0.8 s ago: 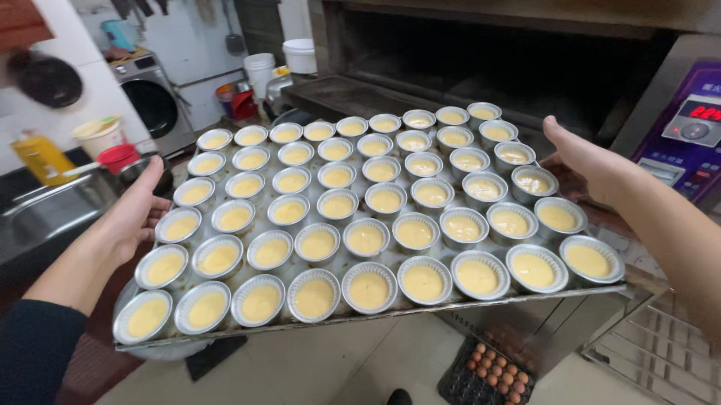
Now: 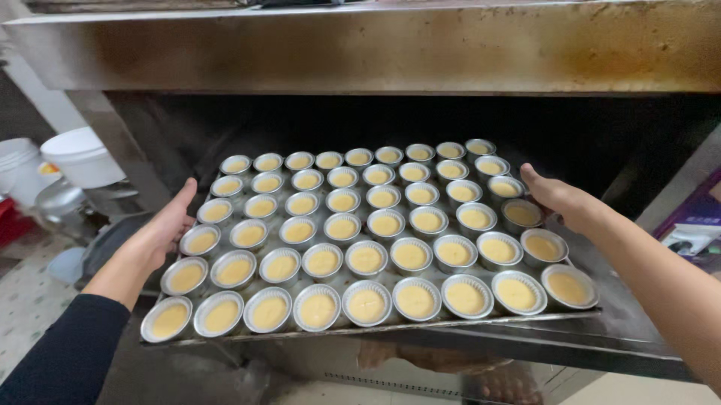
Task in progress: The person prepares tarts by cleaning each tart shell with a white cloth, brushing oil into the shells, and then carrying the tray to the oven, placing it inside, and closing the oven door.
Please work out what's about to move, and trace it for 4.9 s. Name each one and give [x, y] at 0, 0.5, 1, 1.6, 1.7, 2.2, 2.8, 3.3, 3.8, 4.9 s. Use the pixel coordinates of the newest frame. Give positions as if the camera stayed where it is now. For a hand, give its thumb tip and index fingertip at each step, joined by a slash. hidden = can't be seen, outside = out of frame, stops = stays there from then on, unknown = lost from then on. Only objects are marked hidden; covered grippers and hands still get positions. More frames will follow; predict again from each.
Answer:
metal baking tray of filled tart cups: [363, 234] [381, 193] [364, 153] [371, 139] [376, 125] [391, 97] [411, 50] [385, 67] [355, 56] hidden
steel oven door with window: [389, 321] [389, 321] [389, 321] [389, 321] [389, 321] [389, 321] [389, 321] [389, 321] [389, 321] [302, 82]
left hand: [191, 182]/[210, 230] [252, 143]/[259, 175] [275, 179]/[276, 176] [283, 184]/[285, 185] [285, 168]/[287, 170] [317, 136]/[317, 139] [350, 69]/[351, 71] [334, 96]/[334, 98] [311, 221]/[308, 228] [332, 91]/[337, 95]
right hand: [524, 166]/[519, 204] [525, 146]/[529, 176] [451, 185]/[457, 183] [454, 203]/[457, 205] [458, 195]/[460, 197] [464, 157]/[470, 163] [481, 81]/[485, 86] [450, 99]/[453, 100] [401, 113]/[407, 114] [392, 111]/[401, 87]

